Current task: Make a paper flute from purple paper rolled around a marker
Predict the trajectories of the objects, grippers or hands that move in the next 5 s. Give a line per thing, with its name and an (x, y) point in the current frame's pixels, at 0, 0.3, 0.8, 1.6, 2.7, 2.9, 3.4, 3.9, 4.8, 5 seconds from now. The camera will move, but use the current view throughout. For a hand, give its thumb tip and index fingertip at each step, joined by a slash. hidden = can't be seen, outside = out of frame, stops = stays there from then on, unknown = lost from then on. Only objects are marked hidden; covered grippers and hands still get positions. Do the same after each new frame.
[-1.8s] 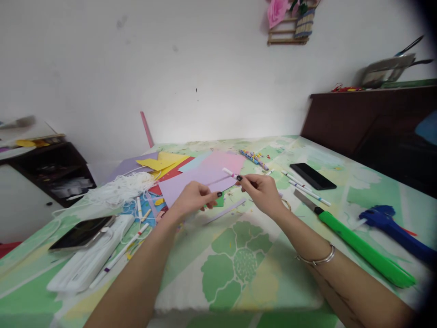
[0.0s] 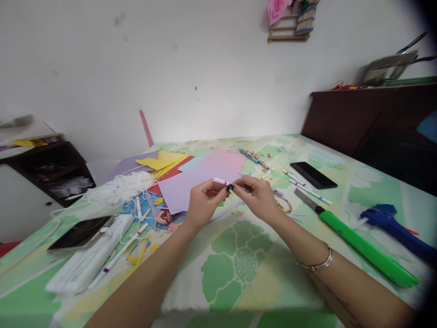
white marker with pink band: (229, 185) (229, 185) (229, 185) (230, 184) (230, 188) (228, 184) (234, 193) (234, 190) (234, 197) (234, 196)
purple paper strip: (226, 187) (226, 186) (225, 187) (226, 187) (226, 188) (226, 185) (228, 189) (228, 188) (225, 194) (224, 195)
left hand: (230, 190)/(228, 189) (230, 188)/(227, 190) (229, 189)/(227, 190) (230, 193)/(230, 191) (232, 190)/(229, 190) (229, 186)/(228, 188) (236, 194)/(239, 197) (233, 190)/(234, 192) stops
right hand: (233, 186)/(230, 190) (234, 186)/(229, 189) (233, 186)/(229, 191) (233, 186)/(230, 189) (233, 194)/(227, 186) (235, 190)/(226, 182) (234, 187)/(220, 182) (232, 186)/(225, 185) stops

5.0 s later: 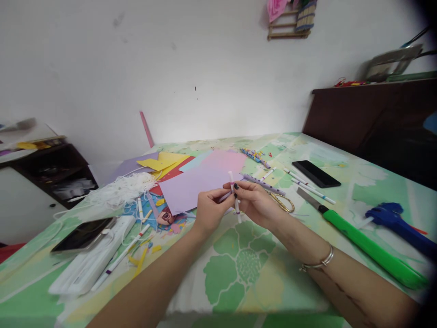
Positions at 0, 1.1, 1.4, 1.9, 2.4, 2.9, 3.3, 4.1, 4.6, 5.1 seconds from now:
left hand: (238, 195)/(238, 191) (238, 198)/(239, 198) (236, 198)/(235, 204) (239, 196)/(240, 200) (235, 196)/(239, 195) (239, 198)/(239, 198) (242, 198)/(241, 199) (237, 199)/(240, 200) (240, 198)/(240, 194) (235, 198)/(238, 196)
right hand: (234, 188)/(229, 185) (234, 192)/(235, 188) (232, 194)/(236, 189) (238, 190)/(233, 188) (234, 193)/(236, 189) (233, 191)/(236, 188) (238, 196)/(232, 192) (234, 196)/(234, 188) (237, 193)/(237, 190) (232, 195)/(237, 192)

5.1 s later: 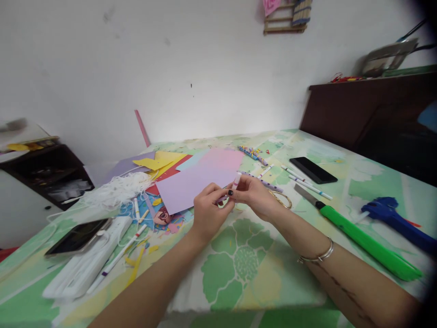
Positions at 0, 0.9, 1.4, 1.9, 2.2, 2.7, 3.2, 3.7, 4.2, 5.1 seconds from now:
white marker with pink band: (234, 188) (229, 188) (227, 187) (227, 185) (226, 184) (224, 186) (223, 186) (222, 186) (222, 188) (223, 191)
purple paper strip: (227, 195) (221, 195) (225, 186) (227, 185) (226, 185) (222, 187) (222, 191) (218, 202) (221, 201) (222, 191)
left hand: (232, 196)/(234, 194) (231, 194)/(232, 192) (229, 188)/(233, 187) (229, 187)/(233, 190) (229, 188)/(231, 187) (225, 183)/(228, 184) (226, 184)/(229, 184) (225, 183)/(227, 185) (226, 183)/(224, 189) (227, 187)/(225, 195)
right hand: (228, 193)/(233, 190) (230, 186)/(229, 184) (231, 196)/(219, 180) (230, 194)/(221, 179) (229, 194)/(223, 180) (228, 191)/(224, 175) (230, 194)/(226, 180) (231, 190)/(228, 185) (227, 194)/(221, 197) (230, 188)/(225, 191)

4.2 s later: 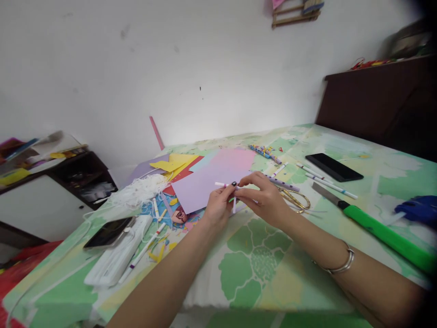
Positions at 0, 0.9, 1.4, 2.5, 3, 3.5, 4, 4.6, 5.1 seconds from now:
white marker with pink band: (236, 188) (237, 191) (239, 192) (239, 191) (242, 192) stops
purple paper strip: (235, 200) (236, 191) (243, 185) (244, 190) (244, 189) (243, 186) (243, 188) stops
left hand: (239, 183)/(238, 189) (241, 187)/(239, 195) (241, 190)/(242, 194) (237, 188)/(233, 188) (244, 192)/(240, 191) (241, 185)/(242, 190) (237, 191)/(245, 191) (241, 189)/(239, 194) (240, 188)/(238, 189)
right hand: (241, 194)/(236, 197) (244, 188)/(239, 190) (248, 180)/(246, 184) (248, 182)/(248, 184) (245, 186)/(247, 191) (247, 187)/(249, 190) (248, 190)/(253, 195) (244, 190)/(248, 194) (242, 189)/(245, 194)

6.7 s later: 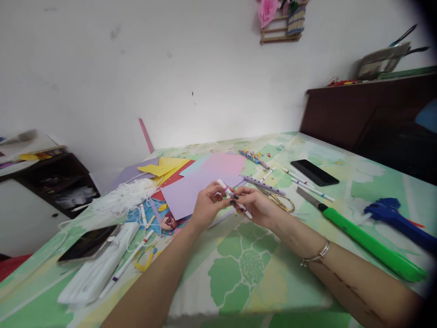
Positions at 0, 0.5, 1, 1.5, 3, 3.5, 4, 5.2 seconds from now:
left hand: (236, 200)/(233, 192) (235, 200)/(234, 196) (234, 198)/(231, 193) (233, 198)/(227, 192) (232, 196)/(228, 191) (233, 196)/(229, 191) (235, 198)/(233, 192) (245, 208)/(239, 205)

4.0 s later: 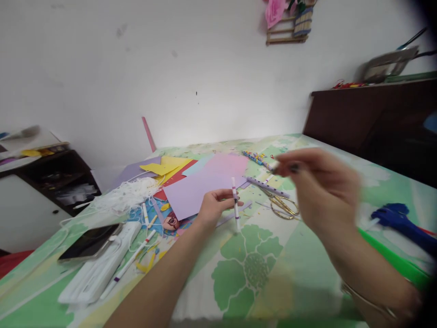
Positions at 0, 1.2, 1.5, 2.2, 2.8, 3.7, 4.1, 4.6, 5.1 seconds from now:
white marker with pink band: (236, 204) (245, 203) (241, 206) (237, 204) (231, 195) (251, 181) (264, 177) (268, 174) (283, 228)
purple paper strip: (236, 197) (245, 203) (241, 200) (237, 198) (229, 193) (231, 188) (233, 202) (231, 202) (229, 197)
left hand: (240, 200)/(238, 194) (251, 211)/(245, 208) (247, 205)/(243, 200) (241, 200)/(235, 190) (233, 192)/(226, 185) (236, 208)/(229, 188) (244, 214)/(239, 194) (241, 212)/(237, 194) (232, 200)/(230, 188)
right hand: (274, 172)/(266, 167) (243, 189)/(243, 193) (247, 185)/(239, 180) (236, 199)/(231, 196) (233, 213)/(233, 209) (263, 175)/(262, 174) (272, 168)/(272, 170) (276, 165)/(275, 168) (253, 192)/(257, 201)

